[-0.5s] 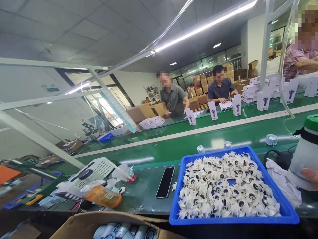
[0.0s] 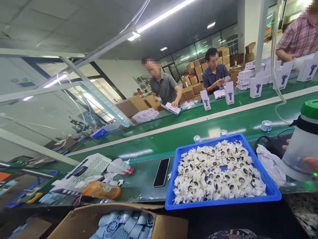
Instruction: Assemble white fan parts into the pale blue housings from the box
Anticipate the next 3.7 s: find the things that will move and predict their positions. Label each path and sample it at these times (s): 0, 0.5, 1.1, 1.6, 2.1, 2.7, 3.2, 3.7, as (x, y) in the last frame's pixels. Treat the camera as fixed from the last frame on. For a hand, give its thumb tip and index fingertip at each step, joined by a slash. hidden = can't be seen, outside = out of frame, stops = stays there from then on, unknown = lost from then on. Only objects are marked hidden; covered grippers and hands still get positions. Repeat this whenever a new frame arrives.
translucent dispenser bottle with green cap: hidden (302, 142) (299, 140) (297, 147) (299, 131) stops
pale blue fan housing: hidden hidden (266, 208) (259, 204) (185, 179) (195, 180) (193, 182) (220, 194)
white fan impeller: hidden hidden hidden hidden hidden hidden (227, 173) (228, 188)

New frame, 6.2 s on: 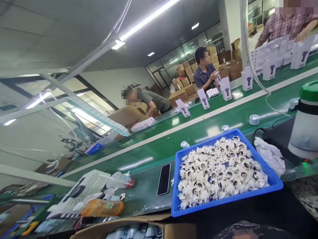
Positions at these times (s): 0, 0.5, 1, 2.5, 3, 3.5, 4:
translucent dispenser bottle with green cap: (306, 123) (295, 132) (285, 142) (283, 140) stops
pale blue fan housing: hidden hidden (203, 214) (203, 179) (208, 178) (219, 185) (228, 194)
white fan impeller: hidden hidden hidden hidden hidden (233, 178) (232, 184)

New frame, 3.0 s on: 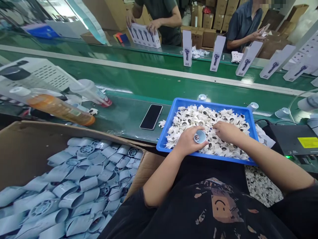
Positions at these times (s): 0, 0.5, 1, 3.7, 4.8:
translucent dispenser bottle with green cap: (309, 102) (309, 102) (309, 102) (307, 144) outside
pale blue fan housing: (200, 137) (213, 147) (217, 156) hidden hidden
pale blue fan housing: hidden hidden hidden (90, 149) (247, 174)
white fan impeller: hidden (231, 147) (223, 151) hidden hidden
left hand: (207, 142)/(204, 130) (216, 156)/(215, 135) (222, 157)/(228, 144) (92, 140)/(76, 142) (258, 191)/(257, 165)
right hand: (212, 132)/(212, 130) (237, 149)/(228, 146) (219, 154)/(217, 155) (310, 154)/(317, 136) outside

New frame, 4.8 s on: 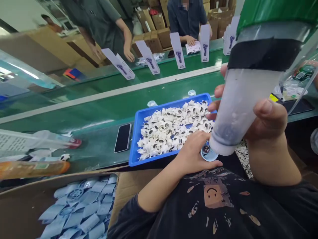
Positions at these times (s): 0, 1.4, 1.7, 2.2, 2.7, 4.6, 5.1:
translucent dispenser bottle with green cap: (251, 83) (240, 91) (240, 91) (240, 91) (240, 91) (251, 78) (246, 90)
pale blue fan housing: (209, 152) (148, 139) (155, 137) (150, 142) (180, 151) hidden hidden
white fan impeller: hidden hidden hidden (183, 122) (187, 147) hidden hidden
left hand: (221, 162)/(216, 140) (158, 137)/(151, 132) (164, 136)/(158, 131) (158, 142)/(146, 134) (189, 158)/(183, 140) unknown
right hand: (253, 104)/(222, 92) (183, 129)/(181, 125) (187, 129)/(187, 127) (181, 124)/(179, 122) (189, 150)/(186, 144) (233, 90)/(258, 73) (237, 100)/(247, 86)

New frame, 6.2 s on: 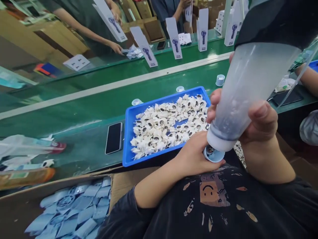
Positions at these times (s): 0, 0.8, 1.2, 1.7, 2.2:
translucent dispenser bottle with green cap: (251, 76) (256, 79) (256, 84) stops
pale blue fan housing: (214, 153) (204, 141) (161, 131) (167, 129) (157, 131)
left hand: (223, 159)/(219, 148) (210, 150)/(207, 131) (169, 132)/(162, 124) (174, 131)/(168, 122) (167, 132)/(156, 123)
right hand: (252, 97)/(216, 95) (246, 103)/(229, 92) unknown

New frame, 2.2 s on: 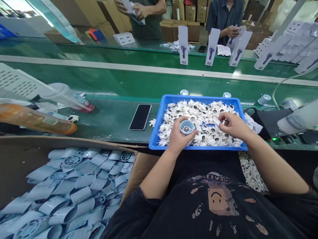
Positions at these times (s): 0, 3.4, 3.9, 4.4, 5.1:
translucent dispenser bottle with green cap: (301, 118) (287, 116) (285, 122) (282, 127) (307, 115)
pale blue fan housing: hidden hidden hidden (109, 138) (245, 159)
right hand: (215, 125)/(217, 123) (313, 115)/outside unknown

